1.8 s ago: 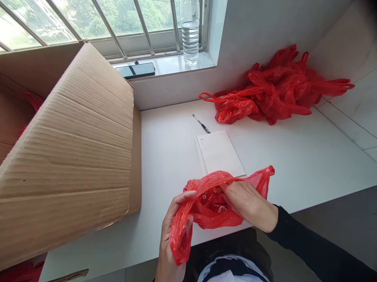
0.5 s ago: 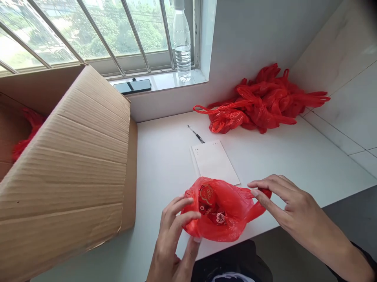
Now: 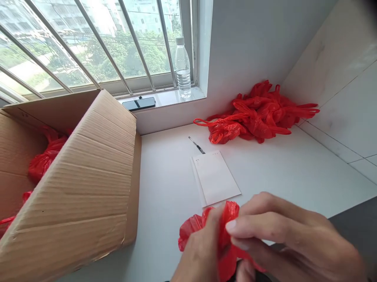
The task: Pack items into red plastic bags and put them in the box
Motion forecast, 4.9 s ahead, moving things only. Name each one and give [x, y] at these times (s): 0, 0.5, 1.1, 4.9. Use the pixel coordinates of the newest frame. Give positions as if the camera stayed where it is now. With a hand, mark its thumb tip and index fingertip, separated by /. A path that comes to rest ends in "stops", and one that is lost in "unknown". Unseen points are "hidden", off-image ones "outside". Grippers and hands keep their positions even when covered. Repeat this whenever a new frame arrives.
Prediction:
red plastic bag with items: [211, 235] [206, 233] [216, 234] [55, 164]
left hand: [235, 235]/[231, 215] [202, 210]/[214, 217] [200, 224]/[212, 215] [65, 147]/[62, 144]
right hand: [240, 245]/[232, 244] [225, 230]/[221, 231] [205, 214]/[195, 210] unknown

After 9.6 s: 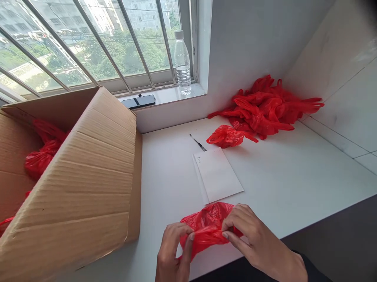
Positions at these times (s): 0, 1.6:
red plastic bag with items: [207, 227] [202, 237]
left hand: [191, 237]/[195, 237] [177, 245]/[180, 259]
right hand: [228, 229]/[229, 236] [236, 249]/[211, 243]

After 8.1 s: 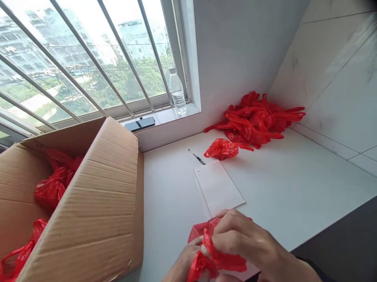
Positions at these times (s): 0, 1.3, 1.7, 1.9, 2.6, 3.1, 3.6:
red plastic bag with items: [217, 247] [213, 242] [224, 231] [219, 228] [216, 251] [219, 244] [223, 240]
right hand: outside/[210, 264] [204, 255]/[201, 238] [205, 250]/[200, 227] [200, 246]/[191, 222] [215, 232]/[214, 232] [218, 211]/[213, 202] [228, 211]/[220, 204]

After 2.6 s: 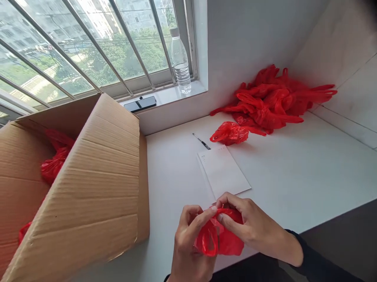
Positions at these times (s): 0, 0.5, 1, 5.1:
red plastic bag with items: [221, 235] [224, 228] [226, 223] hidden
left hand: [212, 229]/[218, 211] [210, 236]/[219, 223] [205, 238]/[199, 209] unknown
right hand: [220, 216]/[218, 216] [224, 197]/[218, 187] [234, 196]/[225, 188] unknown

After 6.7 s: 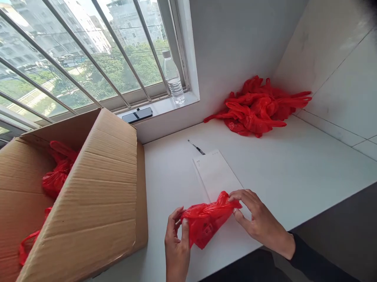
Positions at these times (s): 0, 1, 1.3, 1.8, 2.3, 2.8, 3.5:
red plastic bag with items: [207, 220] [216, 214] [216, 211] [217, 217] [215, 220] [206, 220] [207, 227]
left hand: [187, 219]/[186, 210] [187, 212]/[189, 211] [203, 216]/[196, 209] [201, 225]/[192, 217] [189, 233]/[188, 229] [184, 220]/[186, 217] [189, 214]/[188, 211]
right hand: [235, 209]/[230, 204] [245, 194]/[243, 196] [238, 203]/[235, 195] [229, 239]/[216, 235] [236, 208]/[229, 188] [230, 223]/[220, 229] [215, 220]/[207, 224]

